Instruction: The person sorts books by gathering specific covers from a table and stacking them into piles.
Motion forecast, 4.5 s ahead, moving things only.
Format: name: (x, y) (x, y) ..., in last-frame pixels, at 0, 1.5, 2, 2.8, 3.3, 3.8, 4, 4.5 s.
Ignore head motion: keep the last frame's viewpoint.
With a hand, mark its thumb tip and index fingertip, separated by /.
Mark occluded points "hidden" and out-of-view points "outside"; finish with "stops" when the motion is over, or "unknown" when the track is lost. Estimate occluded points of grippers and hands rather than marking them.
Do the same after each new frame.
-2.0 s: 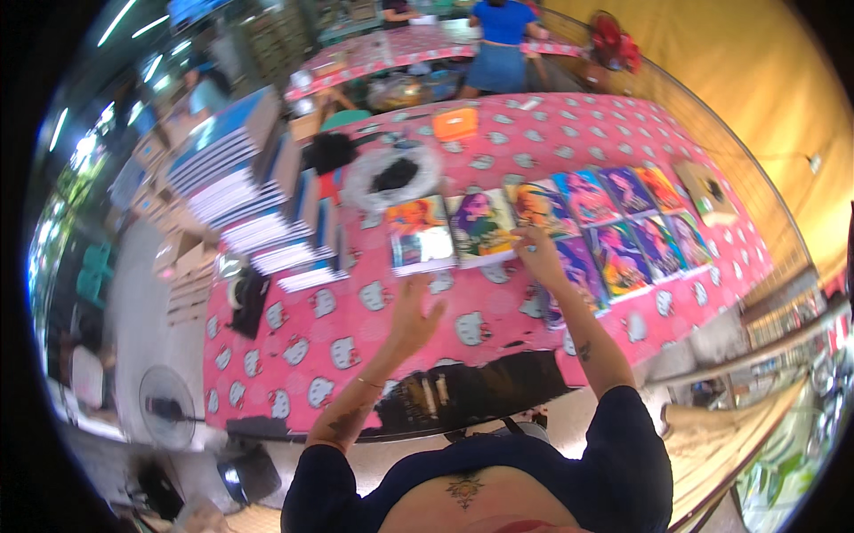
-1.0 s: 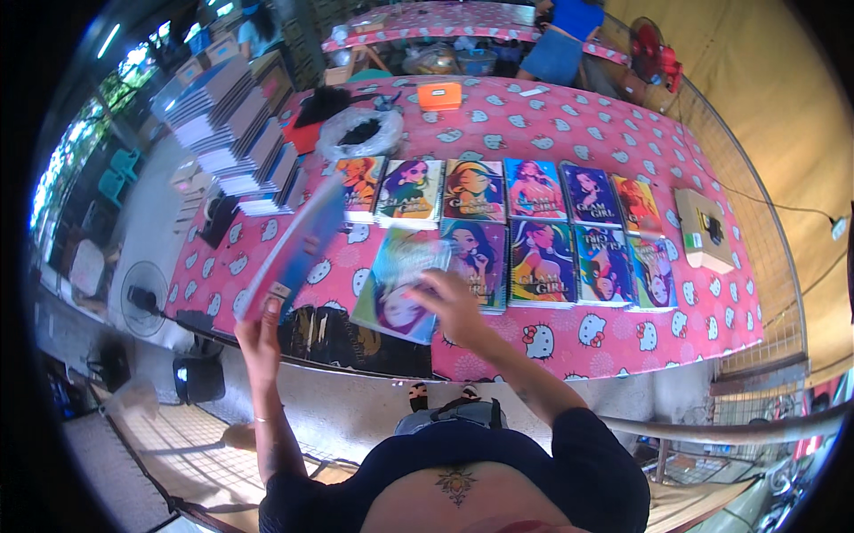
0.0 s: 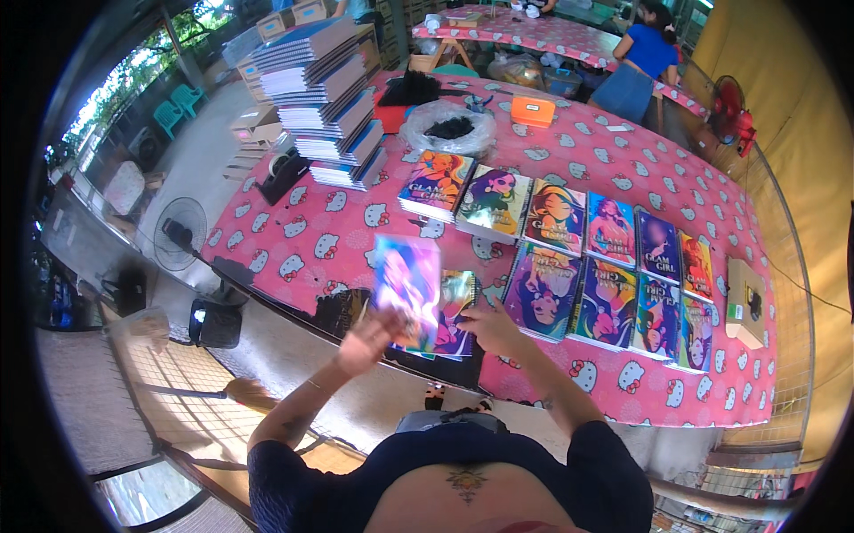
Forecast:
golden-haired Glam Girl notebook: (555, 216) (482, 169) (424, 299) (424, 299) hidden hidden hidden hidden
pink and blue Glam Girl notebook: (611, 227) (516, 253) (450, 345) (450, 345) hidden hidden hidden hidden
navy Glam Girl notebook: (658, 245) (658, 245) (668, 249) (388, 222) (414, 301) hidden hidden hidden
red and yellow Glam Girl notebook: (695, 264) (695, 264) (695, 264) (500, 273) (469, 294) hidden hidden hidden
left hand: (390, 341)/(405, 325) (448, 177)/(452, 157) (508, 261)/(501, 237) (405, 242)/(405, 233) (409, 284)/(414, 273) (403, 309)/(403, 261) (404, 309)/(401, 269) (432, 313)/(430, 265)
right hand: (482, 323)/(466, 312) (534, 277)/(536, 260) (629, 255)/(637, 256) (523, 298)/(520, 284) (451, 300)/(459, 294) (433, 313)/(474, 274) (427, 317)/(465, 280) (431, 310)/(460, 279)

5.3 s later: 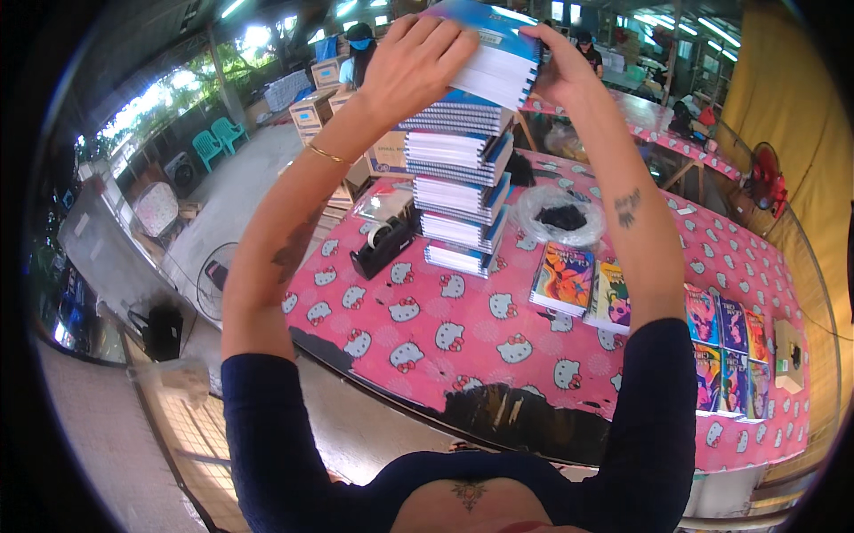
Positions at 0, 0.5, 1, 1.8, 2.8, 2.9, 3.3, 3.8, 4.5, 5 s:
bundle of spiral notebooks: (478, 56) (459, 87) (454, 87) (461, 86) stops
teal and purple Glam Girl notebook: (733, 382) (733, 382) (733, 382) (733, 382) (600, 394) (569, 395) (577, 389) hidden hidden hidden
lilac and green Glam Girl notebook: (758, 390) (758, 390) (758, 390) (758, 390) (618, 376) (593, 398) hidden hidden hidden hidden
purple Glam Girl notebook: (656, 373) (656, 373) (656, 373) (656, 373) (656, 373) (656, 373) (640, 375) (574, 400) hidden hidden
dark blue and yellow Glam Girl notebook: (702, 377) (702, 377) (702, 377) (702, 377) (702, 377) (702, 377) (697, 387) (594, 392) hidden hidden
orange Glam Girl notebook: (564, 277) (564, 277) (564, 277) (564, 277) (564, 277) (564, 277) (564, 277) (564, 277) (557, 361) (569, 397)
cream and green Glam Girl notebook: (611, 296) (611, 296) (611, 296) (611, 296) (611, 296) (611, 296) (611, 296) (611, 296) (583, 385) hidden
golden-haired Glam Girl notebook: (661, 307) (661, 307) (661, 307) (661, 307) (661, 307) (661, 307) (661, 307) (661, 307) (661, 307) (644, 300)
pink and blue Glam Girl notebook: (702, 314) (702, 314) (702, 314) (702, 314) (702, 314) (702, 314) (702, 314) (702, 314) (702, 314) (686, 308)
left hand: (440, 68)/(464, 40) (435, 109)/(444, 74) (407, 88)/(415, 96) (649, 422)/(666, 388) (633, 335)/(617, 344) (603, 353)/(585, 352) (613, 378)/(607, 362) (587, 355)/(592, 339) (580, 319)/(561, 325) (628, 313)/(617, 304)
right hand: (523, 28)/(514, 38) (512, 78)/(522, 93) (510, 93)/(508, 103) (720, 360)/(730, 354) (620, 422)/(641, 390) (591, 436)/(606, 406) (696, 416)/(701, 400) (592, 410)/(591, 397) (590, 405)/(588, 396) (680, 334)/(702, 309)

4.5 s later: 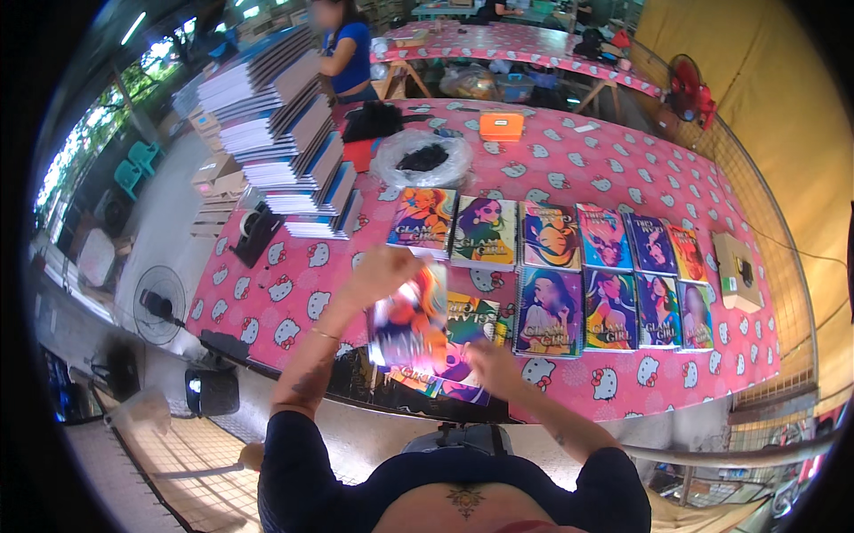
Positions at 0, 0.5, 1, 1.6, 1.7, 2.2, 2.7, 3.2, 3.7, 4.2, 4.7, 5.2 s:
orange Glam Girl notebook: (408, 314) (445, 349) (445, 349) hidden hidden hidden hidden hidden hidden hidden hidden hidden
golden-haired Glam Girl notebook: (550, 236) (535, 229) (379, 270) (433, 340) (433, 340) (433, 340) hidden hidden hidden hidden hidden hidden
pink and blue Glam Girl notebook: (604, 237) (591, 232) (568, 245) (471, 389) hidden hidden hidden hidden hidden hidden hidden hidden
navy Glam Girl notebook: (651, 244) (651, 244) (651, 244) (651, 244) (651, 244) (653, 218) (441, 352) (441, 344) hidden hidden hidden hidden
red and yellow Glam Girl notebook: (687, 253) (687, 253) (687, 253) (687, 253) (685, 256) (690, 253) (475, 361) hidden hidden hidden hidden hidden
bundle of spiral notebooks: hidden hidden hidden hidden hidden hidden hidden hidden (445, 348) (443, 357) (450, 353) (412, 364)
left hand: (421, 266)/(407, 275) (516, 247)/(503, 238) (362, 208)/(368, 188) (609, 265)/(601, 243) (646, 268)/(632, 250) (616, 211)/(624, 196) (466, 296)/(466, 276) (428, 325)/(421, 307) (429, 371)/(404, 318) (433, 370)/(406, 326) (453, 370)/(437, 322) (410, 385)/(402, 327)
right hand: (474, 356)/(470, 346) (591, 262)/(615, 232) (575, 274)/(579, 255) (663, 278)/(672, 268) (693, 277)/(706, 269) (703, 266)/(710, 243) (472, 382)/(486, 346) (462, 352)/(468, 338) (461, 373)/(480, 325) (457, 365)/(474, 324) (458, 363)/(471, 323) (421, 380)/(439, 333)

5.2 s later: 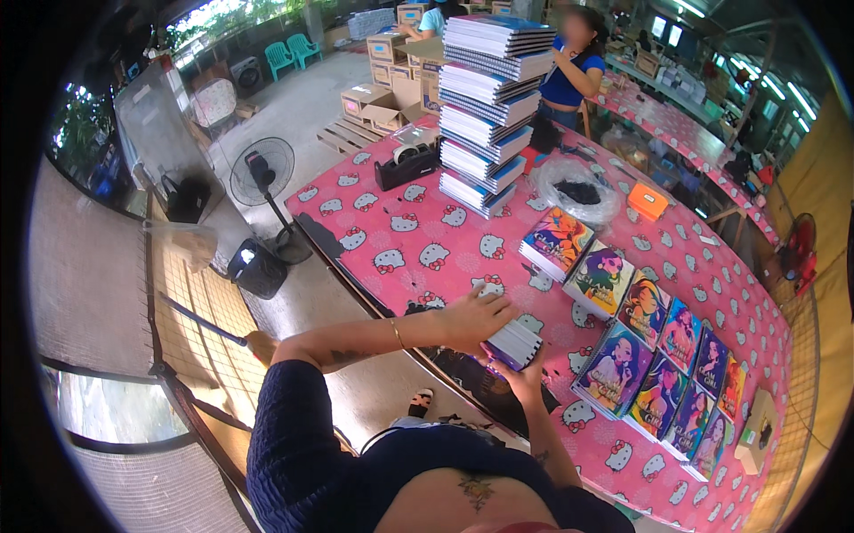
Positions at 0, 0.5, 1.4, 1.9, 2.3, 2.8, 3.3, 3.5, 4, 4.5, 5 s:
bundle of spiral notebooks: (502, 344) (499, 337) (440, 231) (433, 228) stops
teal and purple Glam Girl notebook: (689, 421) (689, 421) (689, 421) (689, 421) (689, 421) (714, 373) (574, 352) (577, 382) (577, 382) hidden hidden
lilac and green Glam Girl notebook: (711, 442) (711, 442) (711, 442) (711, 442) (711, 442) (714, 450) (546, 366) (553, 365) hidden hidden hidden
purple Glam Girl notebook: (614, 369) (614, 369) (614, 369) (614, 369) (614, 369) (614, 369) (614, 369) (614, 369) (567, 315) (524, 345) hidden
dark blue and yellow Glam Girl notebook: (658, 397) (658, 397) (658, 397) (658, 397) (658, 397) (658, 397) (658, 397) (658, 397) (653, 366) (534, 382) hidden
cream and green Glam Girl notebook: (600, 276) (600, 276) (600, 276) (600, 276) (600, 276) (600, 276) (600, 276) (600, 276) (600, 276) (600, 276) (537, 339)
left hand: (489, 360)/(516, 308) (486, 355)/(505, 320) (415, 217)/(414, 227) (402, 208)/(395, 203) (643, 447)/(669, 433) (657, 368)/(660, 359) (493, 366)/(516, 345) (548, 395)/(565, 363) (526, 315)/(527, 308) (512, 347)/(528, 327) (528, 267)/(539, 261)
right hand: (494, 363)/(530, 334) (490, 361)/(516, 330) (463, 237)/(494, 236) (494, 263)/(513, 258) (700, 432)/(709, 430) (701, 440)/(713, 429) (554, 377)/(556, 358) (623, 381)/(639, 373) (646, 395)/(661, 369) (584, 322)/(587, 302) (578, 344)/(571, 333)

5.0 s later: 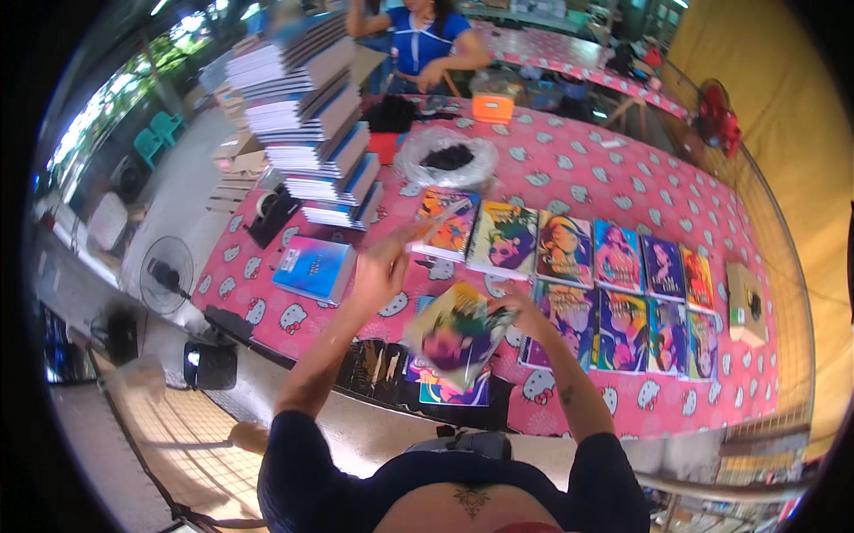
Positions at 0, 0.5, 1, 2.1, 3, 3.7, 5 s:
orange Glam Girl notebook: (434, 224) (447, 353) hidden hidden hidden hidden hidden
golden-haired Glam Girl notebook: (564, 248) (566, 246) (391, 240) (475, 356) hidden hidden hidden
pink and blue Glam Girl notebook: (618, 256) (615, 253) (467, 351) hidden hidden hidden hidden
navy Glam Girl notebook: (662, 266) (662, 266) (662, 266) (540, 229) (434, 358) hidden hidden
red and yellow Glam Girl notebook: (697, 278) (697, 278) (697, 278) (645, 271) (495, 350) hidden hidden
bundle of spiral notebooks: hidden hidden hidden hidden hidden (441, 370) (279, 260)
left hand: (407, 273)/(415, 261) (544, 262)/(526, 249) (402, 275)/(403, 259) (489, 213)/(477, 200) (421, 358)/(411, 321) (429, 374)/(413, 332) (282, 301)/(280, 283)
right hand: (503, 317)/(489, 311) (589, 262)/(599, 251) (492, 354)/(478, 337) (642, 298)/(653, 275) (472, 368)/(488, 329) (451, 371)/(475, 333) (309, 253)/(325, 235)

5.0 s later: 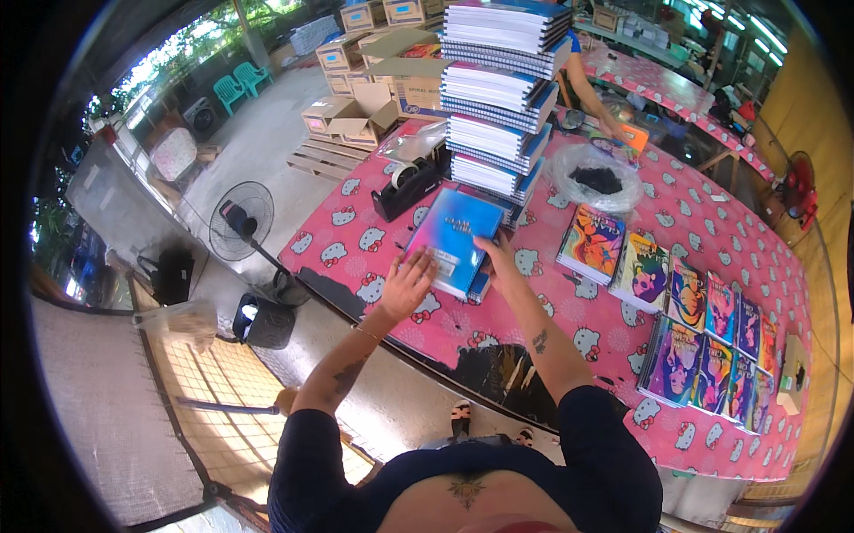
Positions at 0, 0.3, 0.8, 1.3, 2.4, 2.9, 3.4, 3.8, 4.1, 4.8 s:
bundle of spiral notebooks: (454, 240) (455, 250) (462, 244) (465, 236) (475, 230) stops
teal and purple Glam Girl notebook: (741, 389) (741, 389) (741, 389) (741, 389) (741, 391) (677, 388) (580, 364) (580, 364) hidden hidden
lilac and green Glam Girl notebook: (761, 401) (761, 401) (761, 401) (761, 401) (754, 401) (726, 371) (620, 358) hidden hidden hidden
purple Glam Girl notebook: (673, 361) (673, 361) (673, 361) (673, 361) (673, 361) (673, 361) (673, 361) (618, 354) (568, 355) hidden
dark blue and yellow Glam Girl notebook: (713, 377) (713, 377) (713, 377) (713, 377) (713, 377) (709, 376) (706, 375) (618, 365) (601, 380) hidden
left hand: (428, 282)/(434, 263) (431, 291)/(439, 269) (418, 244)/(431, 246) (433, 251)/(444, 255) (720, 419)/(739, 409) (716, 335)/(707, 325) (638, 371)/(628, 363) (616, 307)/(626, 281) (590, 271)/(605, 253) (645, 312)/(627, 303)
right hand: (477, 239)/(487, 224) (486, 246)/(498, 237) (492, 271)/(497, 254) (497, 266)/(512, 246) (753, 416)/(761, 412) (712, 409)/(730, 378) (701, 412)/(713, 390) (609, 415)/(612, 397) (646, 310)/(654, 290) (718, 332)/(731, 326)

